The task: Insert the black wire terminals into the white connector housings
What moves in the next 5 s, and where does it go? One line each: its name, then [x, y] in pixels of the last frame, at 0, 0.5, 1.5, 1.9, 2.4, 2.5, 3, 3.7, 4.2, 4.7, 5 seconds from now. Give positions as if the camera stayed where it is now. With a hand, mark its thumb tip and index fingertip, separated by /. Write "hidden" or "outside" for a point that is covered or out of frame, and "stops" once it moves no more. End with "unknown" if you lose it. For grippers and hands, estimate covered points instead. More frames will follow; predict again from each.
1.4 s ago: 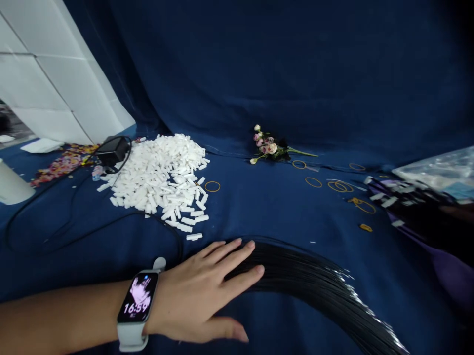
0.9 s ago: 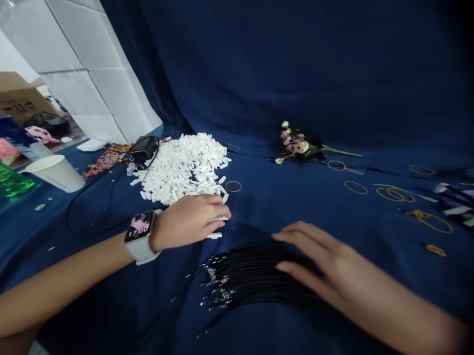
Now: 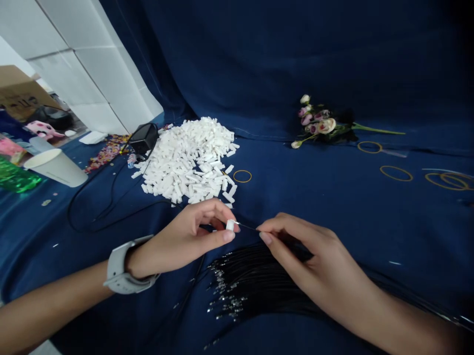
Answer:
white connector housing: [230, 226] [230, 237] [229, 237] [229, 239] [232, 253] [238, 261] [233, 241] [233, 245] stops
black wire with metal terminal: [253, 229] [253, 241] [249, 243] [249, 243] [246, 254] [245, 260] [246, 241] hidden hidden hidden hidden
left hand: [237, 233]/[234, 228] [237, 241]/[235, 235] [236, 244]/[232, 237] [235, 245]/[233, 240] [238, 259]/[241, 258] [243, 266]/[246, 267] [238, 245]/[238, 238] [239, 247]/[241, 239] [236, 244]/[238, 237] [238, 246]/[240, 239] [238, 246]/[239, 242]
right hand: [265, 231]/[257, 239] [263, 239]/[258, 255] [258, 242]/[257, 255] [262, 250]/[253, 253] [259, 257]/[252, 272] [261, 268]/[253, 287] [264, 271]/[244, 273] [266, 244]/[258, 253] [267, 252]/[257, 260] [273, 251]/[255, 253] [271, 252]/[254, 254]

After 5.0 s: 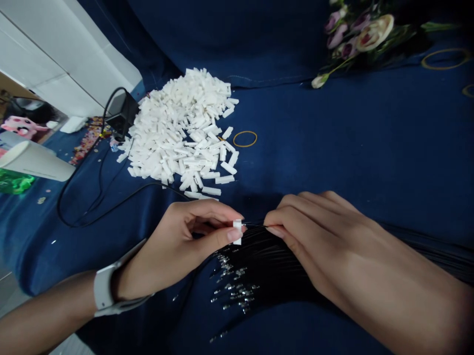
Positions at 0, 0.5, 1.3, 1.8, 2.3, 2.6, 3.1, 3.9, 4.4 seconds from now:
white connector housing: [237, 233] [237, 236] [242, 248] [244, 249] [236, 232] [237, 232] [234, 230] [235, 231] [237, 236]
black wire with metal terminal: [260, 226] [260, 229] [255, 241] [254, 245] [255, 226] hidden hidden hidden hidden
black wire with metal terminal: hidden hidden hidden hidden hidden hidden [261, 223] [258, 228] [254, 232]
left hand: [243, 229]/[245, 223] [247, 234]/[244, 227] [250, 245]/[251, 240] [251, 248]/[255, 247] [246, 230]/[240, 225] [244, 230]/[242, 223] [243, 229]/[244, 220] [243, 228]/[242, 222] [245, 236]/[246, 230]
right hand: [290, 232]/[266, 237] [283, 237]/[268, 240] [278, 239]/[265, 250] [277, 248]/[267, 267] [286, 258]/[260, 251] [274, 256]/[262, 272] [303, 234]/[271, 240] [275, 229]/[269, 240] [271, 236]/[259, 246]

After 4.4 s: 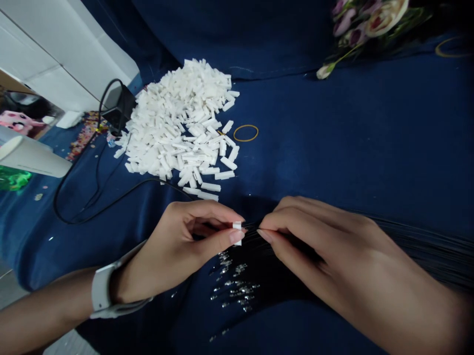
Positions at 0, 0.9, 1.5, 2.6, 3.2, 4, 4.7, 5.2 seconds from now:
white connector housing: [237, 233] [246, 241] [243, 239] [241, 237] [245, 245] [235, 225] [235, 227] [232, 224]
black wire with metal terminal: [256, 229] [255, 244] [254, 238] [255, 235] [253, 240] [254, 214] hidden hidden
black wire with metal terminal: hidden hidden hidden hidden hidden hidden [251, 266] [257, 252]
left hand: [246, 233]/[247, 227] [250, 239]/[258, 235] [248, 239]/[254, 236] [250, 234]/[248, 228] [253, 244]/[261, 238] [243, 221]/[242, 214] [243, 225]/[242, 217] [241, 220]/[238, 213]
right hand: [273, 233]/[261, 243] [272, 241]/[266, 269] [265, 235]/[268, 252] [264, 233]/[269, 254] [260, 236]/[269, 257] [275, 260]/[274, 294] [269, 250]/[265, 276] unknown

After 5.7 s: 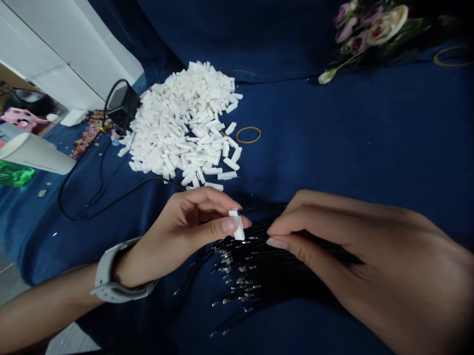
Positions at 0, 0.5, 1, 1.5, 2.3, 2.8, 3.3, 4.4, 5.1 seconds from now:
white connector housing: [237, 225] [240, 230] [243, 234] [234, 214] [237, 221] [237, 222] [239, 224] [239, 222] [241, 227]
black wire with metal terminal: [264, 238] [259, 238] [254, 243] [257, 203] hidden hidden hidden hidden hidden
left hand: [246, 222]/[246, 211] [247, 228]/[247, 216] [253, 234]/[251, 224] [243, 211]/[237, 196] [247, 223]/[245, 208] [248, 224]/[246, 207] [248, 226]/[246, 213] [250, 223]/[247, 209] [246, 229]/[250, 215]
right hand: [283, 223]/[275, 250] [285, 233]/[275, 251] [279, 248]/[281, 275] [289, 257]/[285, 274] unknown

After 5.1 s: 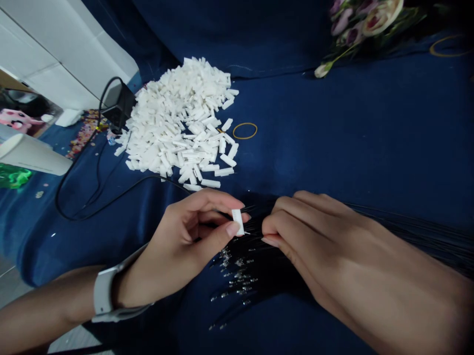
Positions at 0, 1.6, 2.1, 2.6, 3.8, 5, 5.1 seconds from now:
white connector housing: [238, 222] [225, 191] [230, 214] [235, 223] [234, 212] stops
black wire with metal terminal: hidden hidden [258, 213] [253, 222] hidden hidden hidden
left hand: [243, 224]/[246, 210] [233, 206]/[240, 201] [243, 226]/[242, 202] [246, 232]/[248, 212] [243, 222]/[242, 207] [246, 229]/[239, 207] [246, 230]/[239, 207]

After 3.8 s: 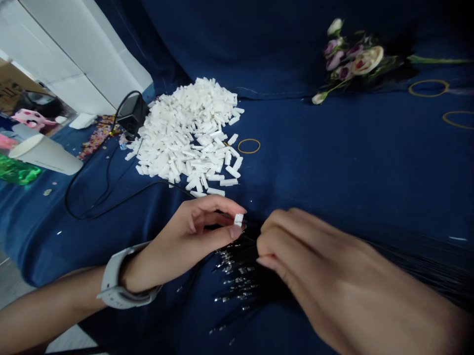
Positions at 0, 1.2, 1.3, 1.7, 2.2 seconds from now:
right hand: [280, 259]/[269, 272] [305, 249]/[278, 238] [306, 245]/[275, 231] unknown

